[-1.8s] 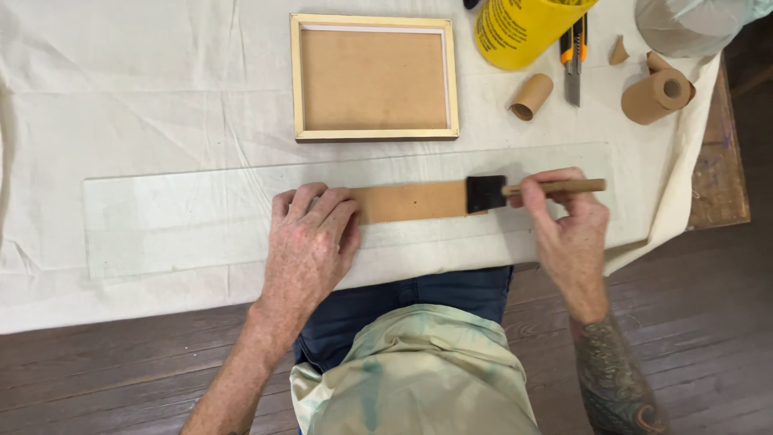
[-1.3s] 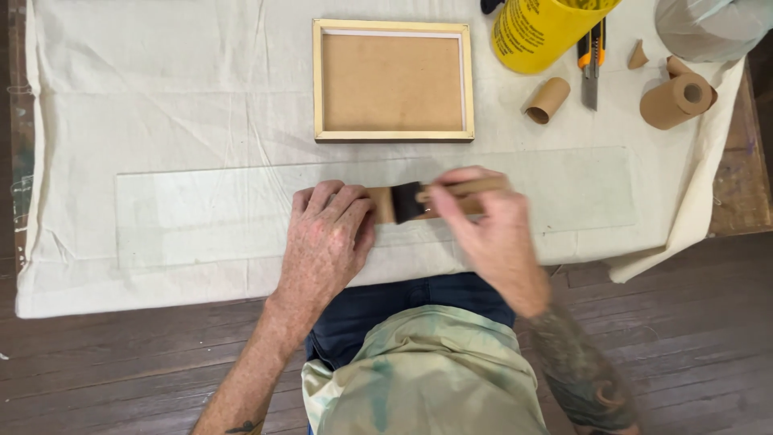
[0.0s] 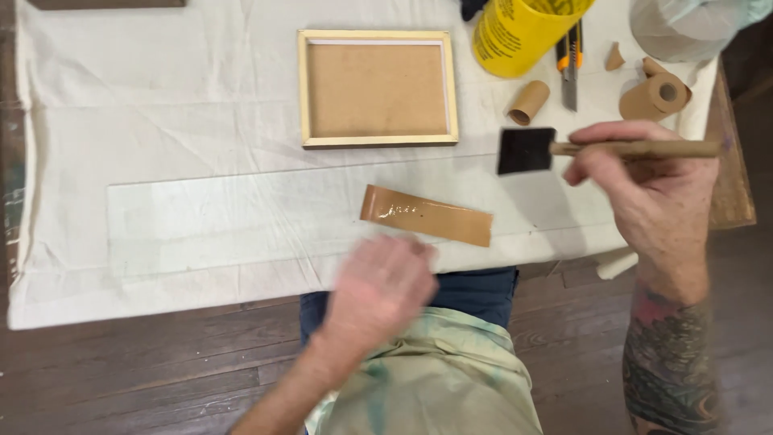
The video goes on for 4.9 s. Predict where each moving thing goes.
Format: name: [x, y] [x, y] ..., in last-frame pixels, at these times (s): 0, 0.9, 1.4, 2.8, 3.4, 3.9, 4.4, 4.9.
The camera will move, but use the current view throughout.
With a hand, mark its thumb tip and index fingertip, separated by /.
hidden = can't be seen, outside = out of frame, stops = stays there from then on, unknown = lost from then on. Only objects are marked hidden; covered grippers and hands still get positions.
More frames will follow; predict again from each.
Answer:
black foam brush with wooden handle: [592, 149] [494, 151] [530, 159] [333, 218] [363, 192] [456, 85] outside outside
strip of brown paper tape: [426, 216] [431, 222] [428, 225] [403, 233] [418, 227] [425, 220] [413, 213] [405, 219]
left hand: [430, 262]/[425, 261] [419, 270]/[388, 221] [393, 271]/[370, 207] [486, 273]/[451, 232] [475, 273]/[449, 218] [478, 273]/[454, 224] [435, 238]/[435, 209] [420, 257]/[392, 197]
right hand: [587, 147]/[578, 138] [479, 159]/[476, 154] [514, 165]/[509, 157] [331, 233]/[330, 218] [349, 219]/[370, 201] [449, 96]/[431, 88] outside [459, 215]/[474, 203]

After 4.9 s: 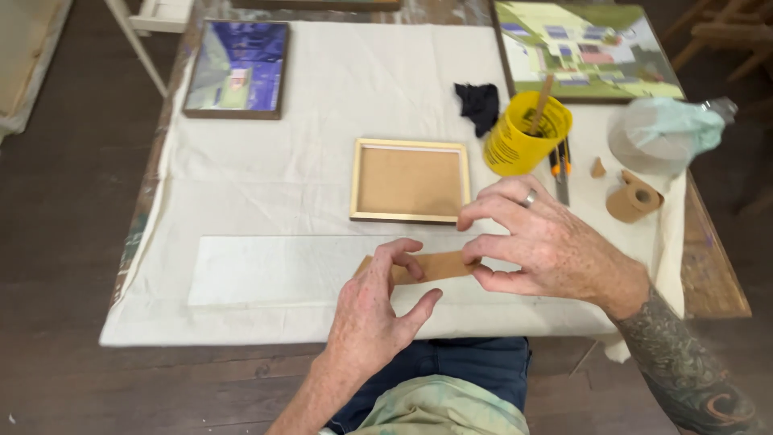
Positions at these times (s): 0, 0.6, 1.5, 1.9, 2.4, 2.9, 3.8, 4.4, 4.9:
strip of brown paper tape: [425, 266] [377, 266] [424, 198] [425, 201] [416, 202] stops
left hand: [435, 297]/[417, 249] [362, 329]/[335, 263] [378, 210]/[372, 205] [381, 213]/[373, 205] [369, 207]/[362, 199] [368, 212]/[360, 203] [368, 208]/[356, 206] [366, 209]/[342, 197] [361, 210]/[345, 208]
right hand: [464, 262]/[475, 253] [419, 233]/[425, 230] [473, 195]/[479, 194] [471, 199]/[481, 196] [463, 207]/[471, 204] [459, 211]/[462, 208] [456, 211]/[463, 211] [455, 214]/[467, 212] [458, 215]/[464, 205]

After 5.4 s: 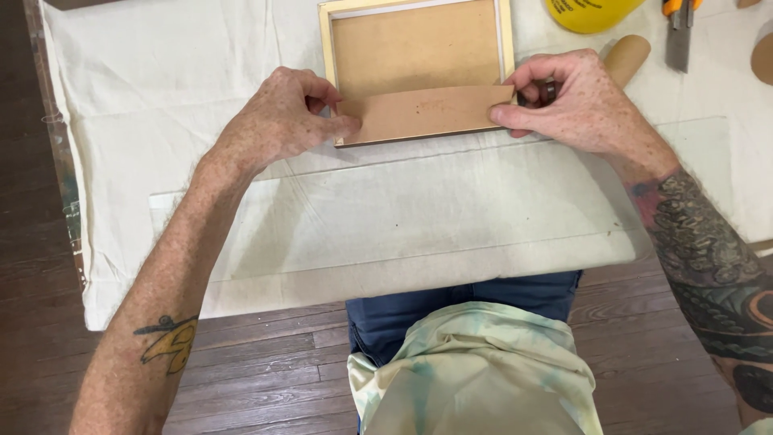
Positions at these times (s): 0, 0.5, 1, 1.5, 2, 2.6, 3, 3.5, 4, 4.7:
strip of brown paper tape: [425, 114] [424, 112] [423, 112] [426, 112] [426, 108] [425, 110] [420, 108] [453, 104] [412, 109] [423, 107]
left hand: [345, 130]/[306, 121] [345, 130]/[307, 122] [355, 132]/[340, 122] [344, 131]/[330, 138] [356, 134]/[338, 116] [323, 157]/[321, 135] [332, 176]/[325, 122] [307, 97]/[274, 41] [351, 104]/[290, 46] [362, 145]/[364, 123]
right hand: [492, 115]/[507, 104] [489, 116]/[512, 108] [528, 82]/[544, 52] [500, 124]/[520, 80] [497, 120]/[530, 86] [392, 204]/[382, 189] [365, 211]/[362, 197] [343, 130]/[354, 97] [394, 130]/[422, 70] [453, 159]/[461, 126]

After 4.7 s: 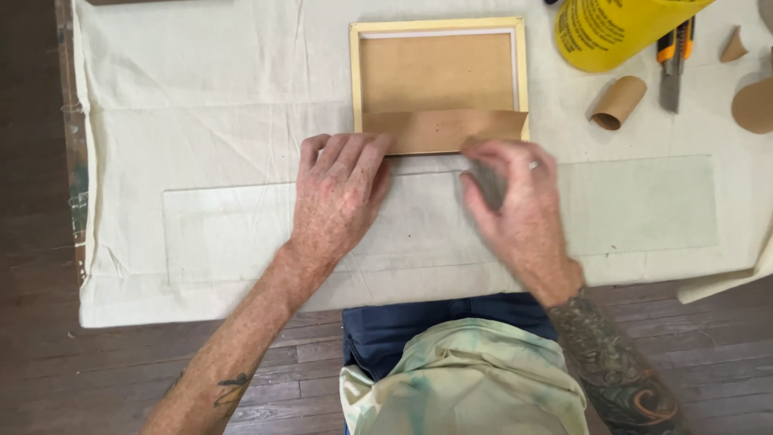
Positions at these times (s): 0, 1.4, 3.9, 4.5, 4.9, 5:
strip of brown paper tape: [443, 130] [445, 132] [448, 151] [437, 136] stops
left hand: [383, 161]/[390, 141] [391, 175]/[400, 146] [500, 365]/[541, 357] [359, 166]/[350, 167] stops
right hand: [468, 180]/[480, 150] [429, 174]/[418, 150] [572, 138]/[610, 31] [510, 156]/[510, 147] [503, 156]/[501, 148] [486, 160]/[483, 152]

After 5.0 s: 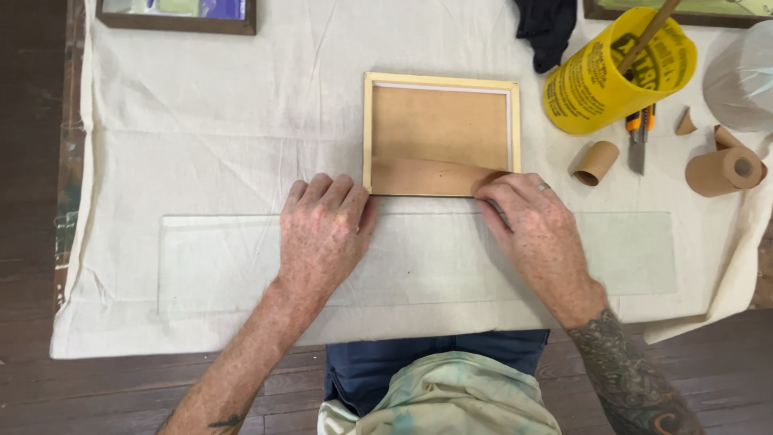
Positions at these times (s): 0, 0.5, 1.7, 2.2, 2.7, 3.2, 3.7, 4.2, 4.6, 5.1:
strip of brown paper tape: [440, 178] [437, 176] [418, 176] [444, 183] [438, 182] [481, 173] [444, 185] [444, 189] [408, 190] [398, 193]
left hand: [368, 199]/[358, 207] [368, 199]/[352, 212] [374, 193]/[360, 205] [384, 202]/[373, 198] [382, 194]/[374, 198] [379, 197]/[376, 172] [385, 194]/[382, 191] [384, 192]/[379, 193] [381, 194]/[377, 192] [380, 198]/[376, 186]
right hand: [483, 203]/[481, 196] [493, 197]/[497, 189] [420, 198]/[425, 191] [502, 207]/[508, 192] [454, 207]/[456, 187] [406, 206]/[403, 186] [477, 208]/[475, 188] [482, 207]/[480, 188] [427, 200]/[419, 186] [409, 206]/[401, 187]

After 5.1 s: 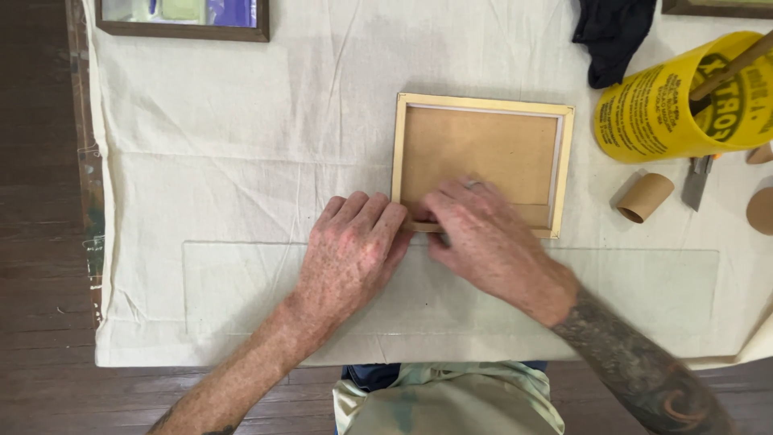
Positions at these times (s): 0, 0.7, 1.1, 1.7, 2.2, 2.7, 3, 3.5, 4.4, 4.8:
strip of brown paper tape: [420, 217] [507, 219] [509, 217] [463, 220] [462, 221] [464, 214] stops
black cloth rag: [614, 33] [614, 33] [614, 33] [614, 33] [614, 33] [614, 33] outside [527, 192] [507, 306] [557, 326]
left hand: [401, 234]/[397, 225] [405, 233]/[396, 219] [403, 232]/[396, 217] [400, 227]/[393, 231] [401, 227]/[390, 233] [409, 236]/[411, 216] [437, 267]/[434, 243] [444, 287]/[423, 225] [480, 262]/[476, 238] [547, 326]/[565, 282]
right hand: [431, 240]/[424, 219] [416, 236]/[413, 220] [414, 235]/[413, 220] [481, 240]/[496, 225] [529, 241]/[549, 230] [576, 244]/[582, 209] [593, 24]/outside [561, 195]/[518, 173] [559, 349]/[519, 290] [623, 303]/[597, 298]

